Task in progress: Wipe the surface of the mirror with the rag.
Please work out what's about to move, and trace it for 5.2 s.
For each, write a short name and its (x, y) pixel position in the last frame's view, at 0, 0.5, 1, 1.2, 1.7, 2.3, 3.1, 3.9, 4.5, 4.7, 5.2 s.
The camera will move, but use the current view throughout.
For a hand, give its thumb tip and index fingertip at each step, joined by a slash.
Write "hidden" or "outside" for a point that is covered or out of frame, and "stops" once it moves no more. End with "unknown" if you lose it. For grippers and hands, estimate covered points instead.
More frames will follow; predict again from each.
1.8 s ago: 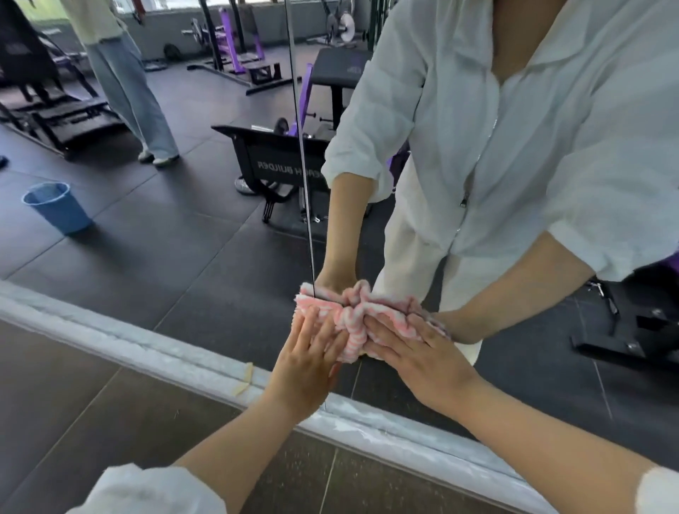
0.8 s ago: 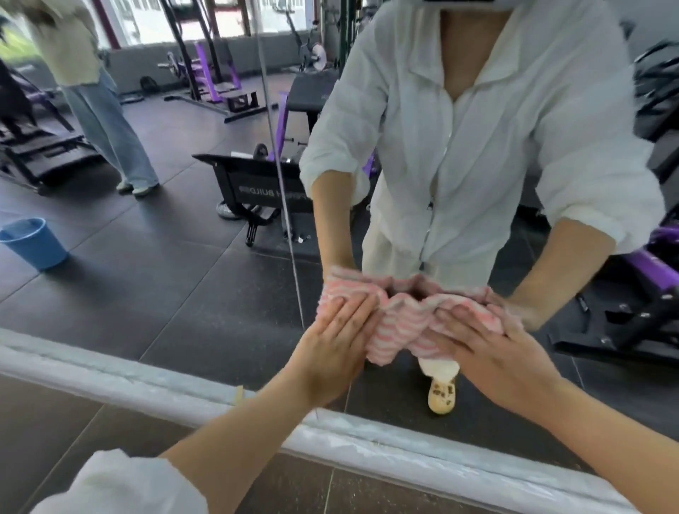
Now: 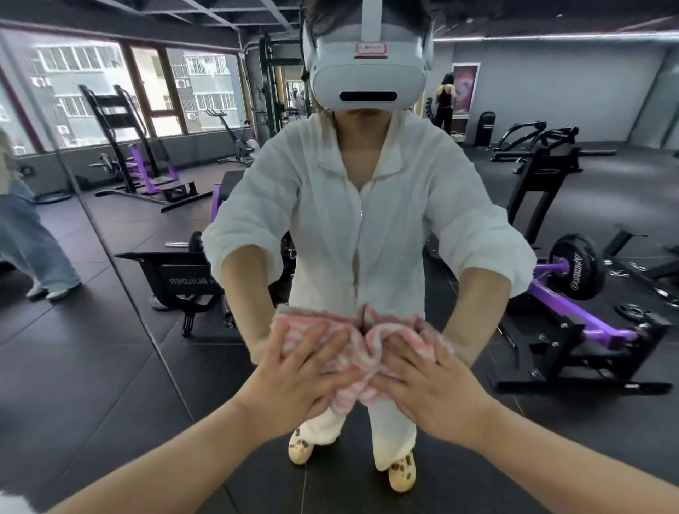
pink and white striped rag: (361, 355) (355, 442) (376, 470) (417, 424) (551, 255) (516, 341) (465, 438) (546, 416) outside (668, 332) (590, 448)
left hand: (342, 387)/(367, 355) (303, 465)/(353, 435) (331, 505)/(366, 475) (371, 464)/(388, 421) (552, 283)/(544, 220) (491, 368)/(531, 322) (405, 476)/(458, 429) (506, 455)/(500, 402) outside (646, 361)/(677, 322) (528, 459)/(599, 448)
right hand: (394, 381)/(357, 356) (405, 458)/(358, 447) (431, 500)/(395, 474) (474, 438)/(441, 419) (573, 293)/(574, 248) (538, 360)/(519, 328) (520, 457)/(471, 433) (611, 435)/(580, 403) outside outside (644, 475)/(609, 452)

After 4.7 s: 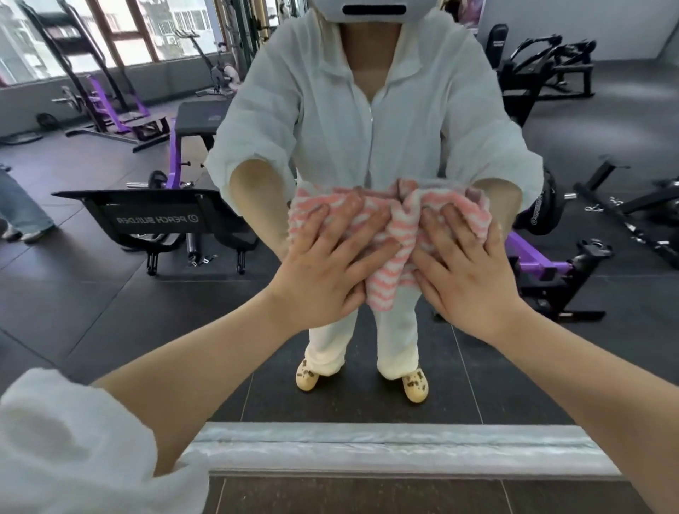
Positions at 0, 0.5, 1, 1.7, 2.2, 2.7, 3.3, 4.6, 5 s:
pink and white striped rag: (393, 238) (387, 354) (409, 351) (627, 138) (561, 259) (484, 355) (532, 337) (572, 361) (591, 367)
left hand: (371, 267)/(397, 228) (333, 364)/(384, 353) (361, 377)/(393, 348) (590, 176)/(619, 119) (532, 288)/(582, 257) (446, 377)/(489, 356) (488, 347)/(534, 330) (527, 376)/(587, 369) (535, 383)/(598, 373)
right hand: (412, 257)/(405, 219) (437, 377)/(398, 356) (467, 379)/(437, 347) (665, 174)/(671, 118) (594, 281)/(580, 255) (542, 376)/(505, 357) (602, 373)/(573, 323) (636, 390)/(594, 356) (649, 402)/(622, 364)

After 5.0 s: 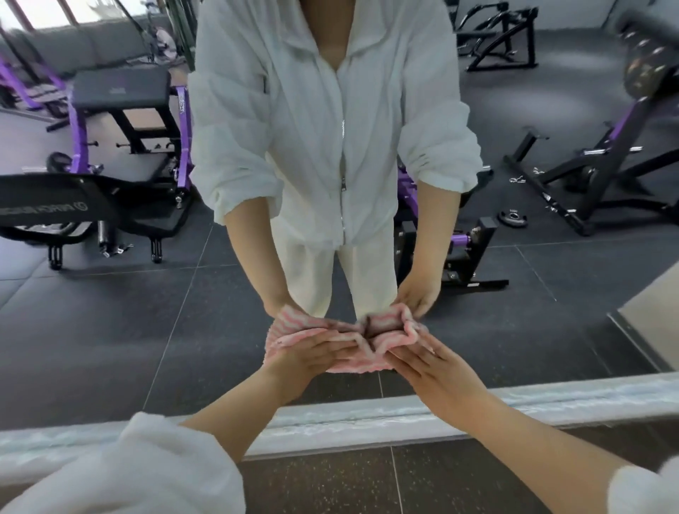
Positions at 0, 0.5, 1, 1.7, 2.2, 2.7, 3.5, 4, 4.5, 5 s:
pink and white striped rag: (359, 349) (486, 103) (451, 290) (481, 309) (651, 160) (534, 314) outside (611, 311) (651, 287) outside
left hand: (308, 368)/(356, 355) (457, 136)/(498, 67) (402, 310)/(459, 282) (432, 312)/(485, 299) (613, 197)/(644, 147) (489, 331)/(532, 310) (627, 248)/outside (556, 322)/(598, 306) (596, 305)/(656, 280) outside
right hand: (409, 378)/(382, 344) (526, 140)/(566, 51) (489, 309)/(477, 278) (520, 331)/(511, 291) outside (581, 339)/(570, 299) outside (654, 325)/(635, 296) outside outside

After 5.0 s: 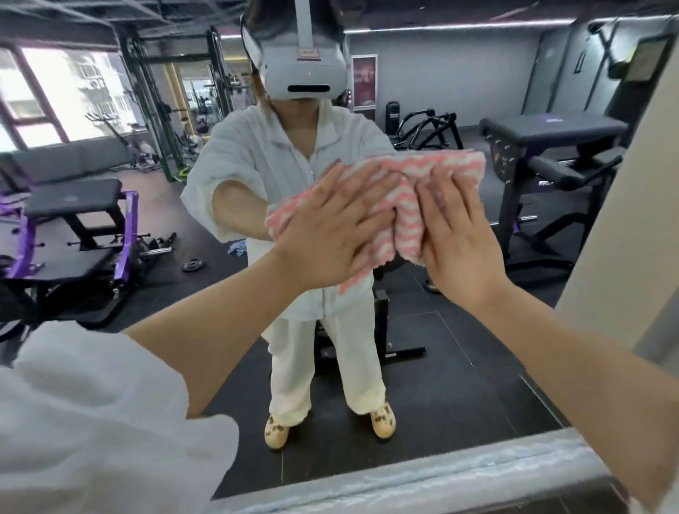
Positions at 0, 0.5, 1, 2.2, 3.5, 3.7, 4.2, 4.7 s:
pink and white striped rag: (388, 209) (410, 328) (415, 360) (478, 329) (530, 361) (565, 321) (598, 336) outside
left hand: (381, 231)/(396, 194) (380, 351)/(421, 331) (385, 378)/(421, 360) (476, 340)/(484, 329) (496, 382)/(548, 365) (529, 346)/(575, 324) (561, 349)/(609, 334) outside
right hand: (423, 227)/(425, 182) (437, 351)/(427, 319) (445, 382)/(439, 345) (509, 352)/(504, 322) (559, 400)/(552, 357) (590, 347)/(595, 306) (627, 366)/(620, 323) outside

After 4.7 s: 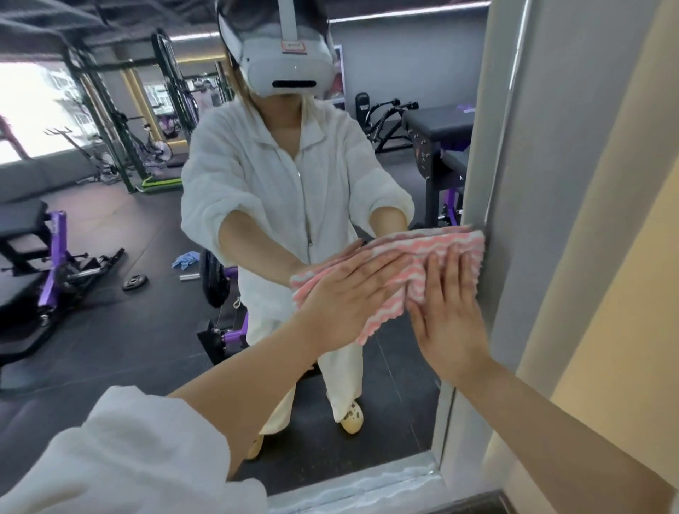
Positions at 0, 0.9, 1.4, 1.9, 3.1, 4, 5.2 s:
pink and white striped rag: (395, 273) (413, 337) (406, 408) (402, 455) (385, 466) (390, 410) (401, 447)
left hand: (383, 295)/(404, 261) (395, 361)/(420, 335) unknown
right hand: (412, 286)/(440, 252) (416, 353)/(440, 323) unknown

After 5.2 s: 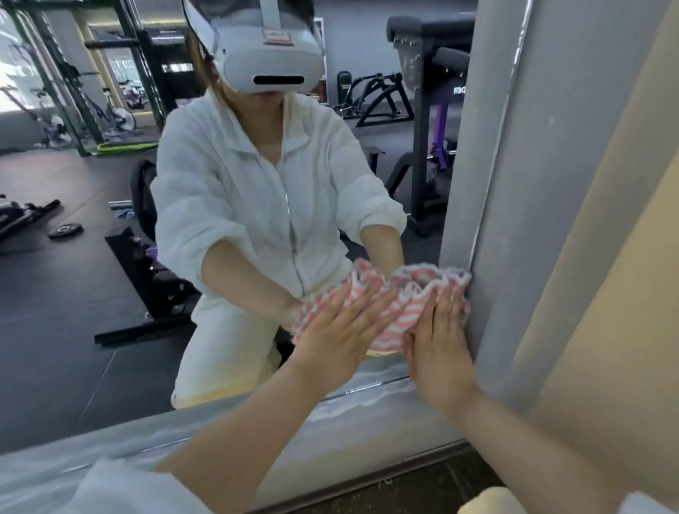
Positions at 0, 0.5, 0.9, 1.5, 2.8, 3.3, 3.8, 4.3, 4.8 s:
pink and white striped rag: (390, 308) (387, 350) (394, 287) (375, 369) (333, 26) (141, 144) (125, 114) (250, 201) (253, 293)
left hand: (360, 333)/(394, 296) (338, 379)/(369, 353) (340, 309)/(380, 275) (328, 408)/(365, 382) (251, 86)/outside (38, 179)/outside (40, 215)/outside (105, 410)/(101, 399) (157, 440)/(86, 460)
right hand: (414, 325)/(443, 280) (382, 351)/(431, 320) (388, 279)/(429, 238) (364, 375)/(417, 336) (326, 30)/outside (71, 149)/(59, 44) (19, 101)/outside (192, 192)/(239, 128) (208, 314)/(208, 252)

